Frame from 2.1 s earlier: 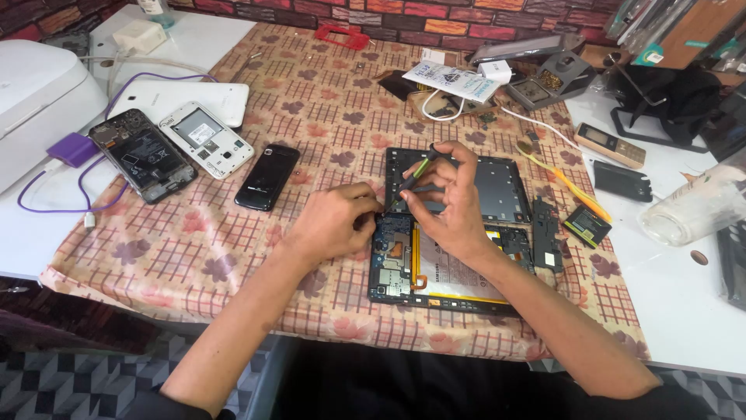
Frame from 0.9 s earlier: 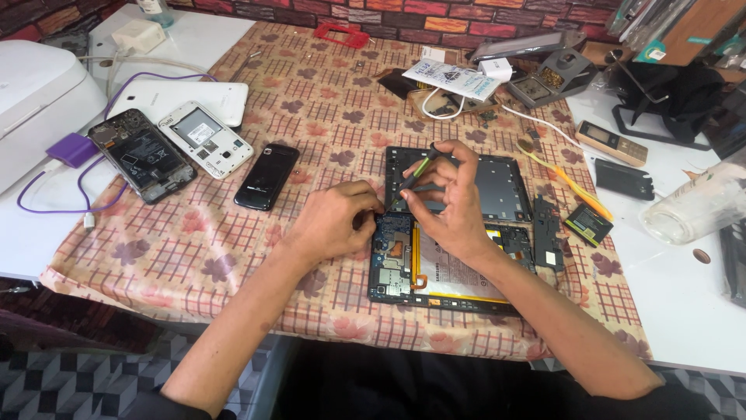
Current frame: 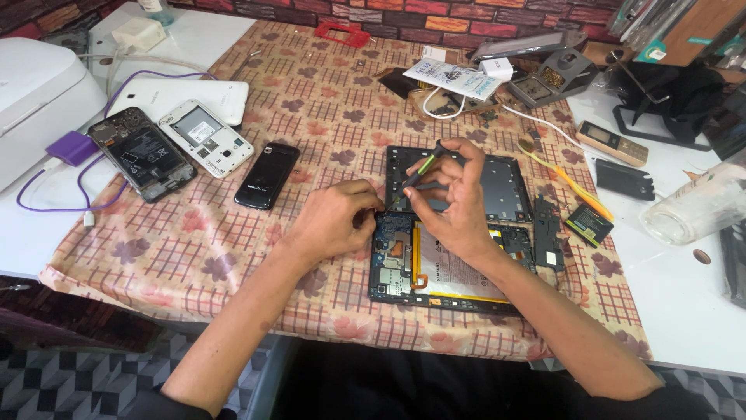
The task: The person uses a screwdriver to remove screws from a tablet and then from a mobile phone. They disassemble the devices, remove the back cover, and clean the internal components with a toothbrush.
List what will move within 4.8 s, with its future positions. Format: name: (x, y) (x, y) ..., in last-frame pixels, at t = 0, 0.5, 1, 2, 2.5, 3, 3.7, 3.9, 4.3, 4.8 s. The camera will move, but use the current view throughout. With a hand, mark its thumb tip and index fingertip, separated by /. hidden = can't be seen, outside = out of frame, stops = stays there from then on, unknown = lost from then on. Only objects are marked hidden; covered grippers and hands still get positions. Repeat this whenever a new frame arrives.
black and green precision screwdriver: (421, 170) (418, 172) (418, 171) (419, 171) (418, 171) (419, 173) (390, 183) (387, 178) (389, 173) (390, 164)
right hand: (411, 191)/(444, 142) (410, 192)/(441, 142) (410, 191)/(441, 143) (410, 192)/(443, 143) (409, 192)/(442, 142) (410, 193)/(442, 142) (390, 195)/(391, 154) (378, 191)/(397, 149) (385, 188)/(404, 151) (376, 165)/(391, 133)

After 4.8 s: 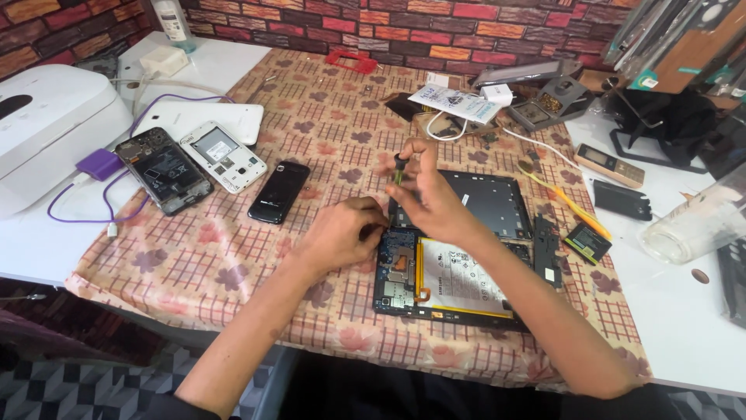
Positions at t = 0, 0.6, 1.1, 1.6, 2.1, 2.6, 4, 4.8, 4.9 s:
black and green precision screwdriver: (397, 181) (409, 189) (397, 189) (475, 149) (456, 158) (439, 170) (420, 173) stops
left hand: (378, 233)/(383, 228) (377, 232)/(384, 224) (379, 233)/(383, 226) (378, 240)/(381, 232) (375, 236)/(380, 228) (381, 229)/(388, 215) (391, 232)/(391, 222) (393, 234)/(391, 218) (392, 239)/(393, 220)
right hand: (385, 181)/(399, 153) (395, 200)/(425, 165) (387, 201)/(406, 160) (467, 146)/(505, 111) (447, 169)/(472, 129) (432, 168)/(463, 132) (412, 180)/(442, 137) (408, 189)/(435, 141) (411, 189)/(437, 141)

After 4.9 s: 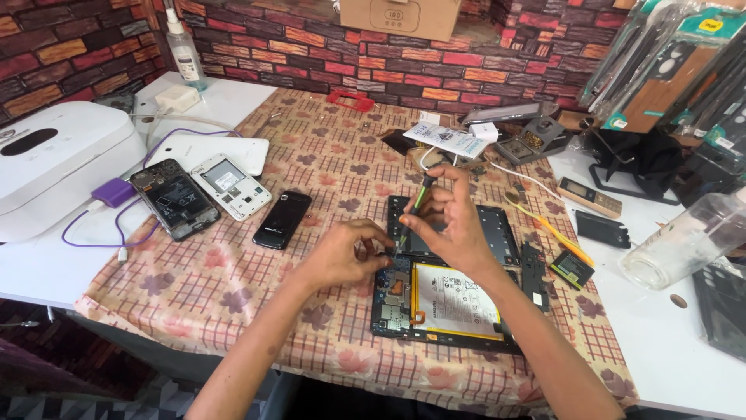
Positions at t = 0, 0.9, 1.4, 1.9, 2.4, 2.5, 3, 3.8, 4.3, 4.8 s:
black and green precision screwdriver: (416, 205) (475, 216) (507, 191) (509, 195) (595, 232) (597, 234) (563, 243) (553, 243) (567, 222) (549, 251)
small blue circuit board: hidden hidden hidden hidden hidden hidden hidden (576, 278) (531, 254) (524, 289)
long black plastic speaker cover: (533, 276) (533, 276) (533, 276) (533, 276) (533, 276) (533, 276) (533, 276) (569, 302) (560, 299) (560, 299)
left hand: (388, 266)/(390, 248) (393, 293)/(398, 266) (442, 245)/(446, 225) (464, 241)/(468, 232) (448, 242)/(463, 235) (452, 241)/(464, 235) (494, 314)/(513, 288) (498, 312)/(512, 294) (505, 311)/(514, 294) (504, 308)/(510, 292)
right hand: (406, 218)/(430, 176) (468, 226)/(487, 179) (499, 194)/(533, 160) (502, 192)/(536, 160) (577, 251)/(576, 236) (579, 255)/(578, 242) (542, 269)/(543, 246) (538, 271)/(539, 251) (543, 229)/(540, 229) (532, 266)/(523, 259)

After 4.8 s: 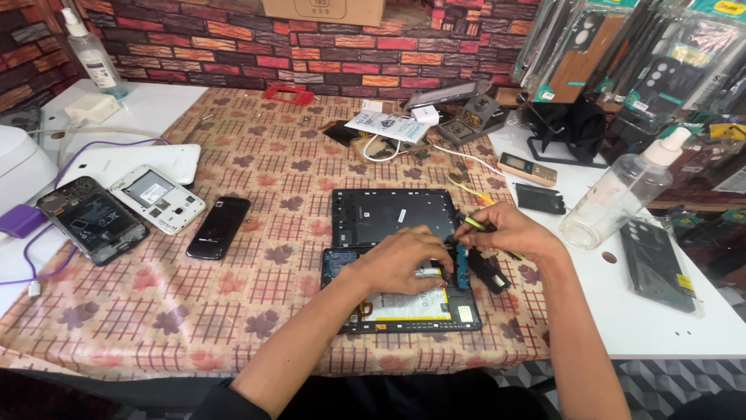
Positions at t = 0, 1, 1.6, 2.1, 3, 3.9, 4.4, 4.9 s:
black and green precision screwdriver: (480, 228) (473, 235) (468, 237) (475, 233) (479, 269) (485, 280) (484, 240) (499, 233)
small blue circuit board: (462, 267) (463, 275) (461, 273) (476, 264) (468, 279) (468, 294) stops
left hand: (440, 289)/(445, 272) (441, 290)/(455, 273) (440, 289)/(452, 274) (441, 290)/(448, 273) (442, 313)/(453, 264) (427, 319)/(457, 282) (451, 308)/(459, 289) (452, 294)/(457, 283)
right hand: (466, 244)/(458, 238) (462, 253)/(452, 244) (457, 259)/(459, 255) (457, 250)/(455, 247) (477, 305)/(460, 289) (490, 324)/(482, 310) (475, 279)/(484, 258) (483, 260)/(500, 251)

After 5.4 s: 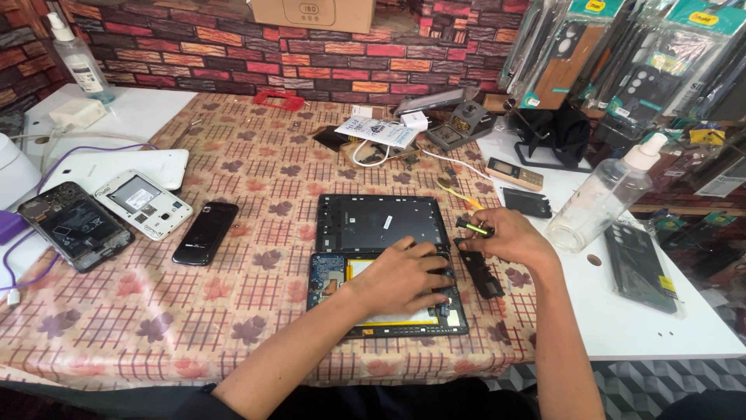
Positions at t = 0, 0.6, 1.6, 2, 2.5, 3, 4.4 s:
left hand: (445, 303)/(444, 286) (448, 300)/(436, 274) stops

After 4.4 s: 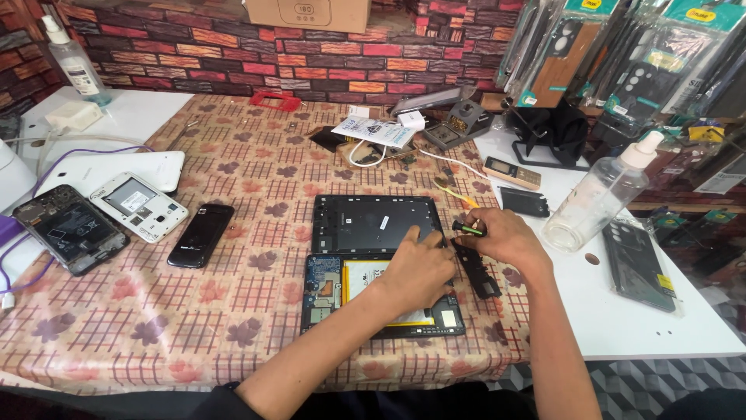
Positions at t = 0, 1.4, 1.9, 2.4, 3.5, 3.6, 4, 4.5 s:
black and green precision screwdriver: (474, 231) (476, 231) (479, 230) (478, 230) (478, 231) (479, 231) (475, 233) (460, 194)
left hand: (447, 294)/(436, 272) (447, 280)/(452, 275) (443, 280)/(453, 283) (421, 289)/(440, 282) (423, 291)/(436, 285) (426, 289)/(440, 284) (423, 295)/(438, 292) (384, 218)/(399, 208)
right hand: (460, 244)/(470, 228) (468, 244)/(471, 232) (466, 241)/(475, 233) (468, 239)/(474, 233) (465, 238)/(475, 230) (466, 239)/(475, 231) (465, 242)/(472, 232) (456, 190)/(483, 160)

